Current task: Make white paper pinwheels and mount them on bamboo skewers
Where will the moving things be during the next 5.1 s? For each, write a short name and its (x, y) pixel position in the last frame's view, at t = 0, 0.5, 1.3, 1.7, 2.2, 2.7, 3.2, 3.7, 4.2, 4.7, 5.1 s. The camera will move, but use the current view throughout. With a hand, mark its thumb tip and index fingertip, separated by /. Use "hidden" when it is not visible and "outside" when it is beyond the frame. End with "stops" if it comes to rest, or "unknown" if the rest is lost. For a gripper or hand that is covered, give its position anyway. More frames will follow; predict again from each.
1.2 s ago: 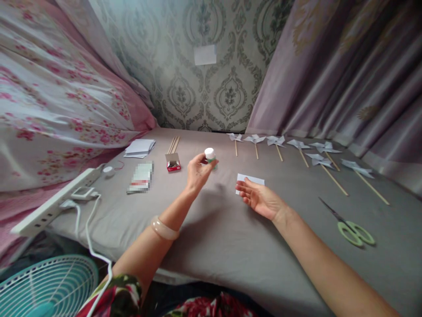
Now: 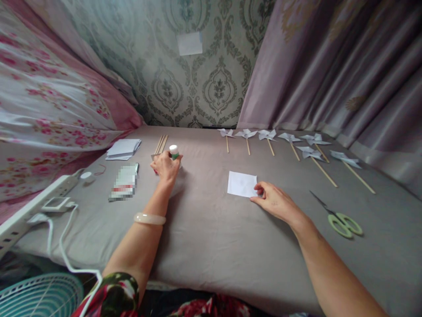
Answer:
white paper square for a pinwheel: (243, 185) (243, 183) (244, 182) (242, 184) (233, 185) stops
right hand: (251, 197)/(253, 191) (253, 195)/(253, 192) (254, 194)/(251, 190) (253, 194)/(252, 186) (235, 199)/(234, 197) (235, 200)/(235, 203) (238, 194)/(236, 198) (238, 193)/(236, 194) (238, 194)/(239, 191) stops

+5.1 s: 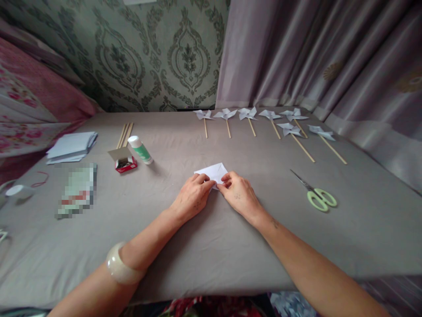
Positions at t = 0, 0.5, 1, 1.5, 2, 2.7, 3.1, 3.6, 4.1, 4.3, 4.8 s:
right hand: (219, 185)/(221, 181) (220, 184)/(221, 181) (219, 185)/(221, 181) (237, 174)/(235, 174) (233, 178)/(231, 176) (238, 178)/(229, 171) (230, 179)/(219, 177) (223, 191)/(222, 194) (218, 194)/(217, 196) (220, 190)/(217, 192) (220, 184)/(218, 183)

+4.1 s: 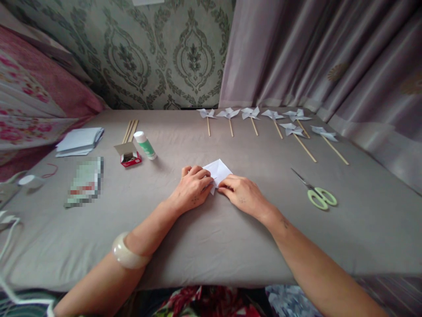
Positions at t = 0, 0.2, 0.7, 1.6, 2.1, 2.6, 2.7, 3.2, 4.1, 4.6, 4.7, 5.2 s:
left hand: (213, 185)/(214, 185) (213, 185)/(214, 185) (213, 186)/(215, 185) (214, 186)/(219, 185) (213, 186)/(219, 185) (213, 187)/(219, 186) (213, 187)/(219, 186) (212, 187)/(217, 186) (210, 188)/(214, 189) (201, 175)/(206, 174) (200, 175)/(206, 174) (203, 177)/(207, 174)
right hand: (219, 189)/(218, 191) (221, 185)/(218, 188) (221, 180)/(220, 179) (221, 180)/(222, 178) (222, 179)/(222, 178) (222, 179)/(221, 179) (222, 180)/(219, 179) (220, 180)/(216, 178) (220, 180)/(217, 186) (223, 181)/(220, 182) (223, 181)/(219, 180) (229, 170)/(223, 169)

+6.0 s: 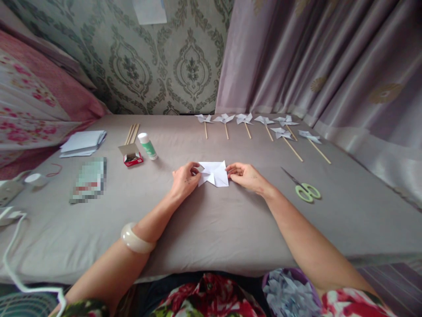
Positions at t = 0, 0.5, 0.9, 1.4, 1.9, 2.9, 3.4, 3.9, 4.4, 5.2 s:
left hand: (199, 174)/(201, 167) (196, 169)/(200, 166) (198, 170)/(202, 169) (208, 185)/(210, 188) (207, 187)/(209, 192) (207, 194)/(205, 197) stops
right hand: (231, 178)/(224, 173) (219, 184)/(215, 183) (213, 188)/(213, 190) (213, 185)/(213, 189) (215, 181)/(213, 185) (213, 178)/(213, 177) (212, 179)/(211, 176) (212, 179)/(211, 176) (212, 179)/(210, 180) (216, 176)/(207, 176)

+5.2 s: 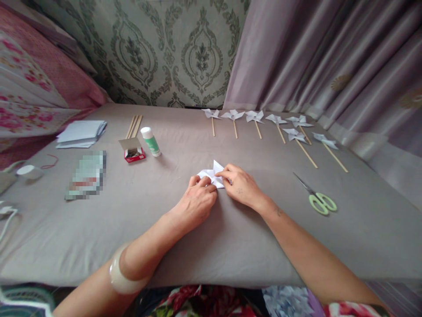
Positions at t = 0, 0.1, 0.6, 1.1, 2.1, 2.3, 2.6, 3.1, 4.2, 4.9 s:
left hand: (214, 197)/(210, 204) (214, 197)/(210, 203) (214, 198)/(212, 203) (214, 198)/(211, 203) (212, 186)/(209, 194) (211, 184)/(210, 188) (213, 186)/(210, 189) (212, 186)/(210, 189) (206, 182)/(205, 183) (202, 163)/(208, 162)
right hand: (224, 178)/(214, 177) (226, 179)/(216, 177) (221, 184)/(215, 186) (222, 183)/(214, 186) (219, 184)/(214, 187) (219, 183)/(214, 186) (226, 179)/(215, 176) (220, 183)/(213, 184) (235, 169)/(225, 166) (234, 183)/(224, 172)

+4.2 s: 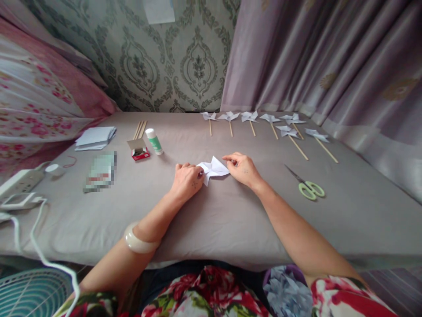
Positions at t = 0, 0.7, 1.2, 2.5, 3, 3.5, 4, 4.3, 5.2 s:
left hand: (202, 175)/(202, 176) (200, 159)/(205, 158) (204, 156)/(209, 156) (209, 177)/(212, 180) (207, 176)/(213, 177) stops
right hand: (228, 162)/(220, 160) (228, 175)/(219, 165) (223, 176)/(218, 171) (220, 176)/(219, 179) (220, 173)/(217, 174) (220, 170)/(218, 170) stops

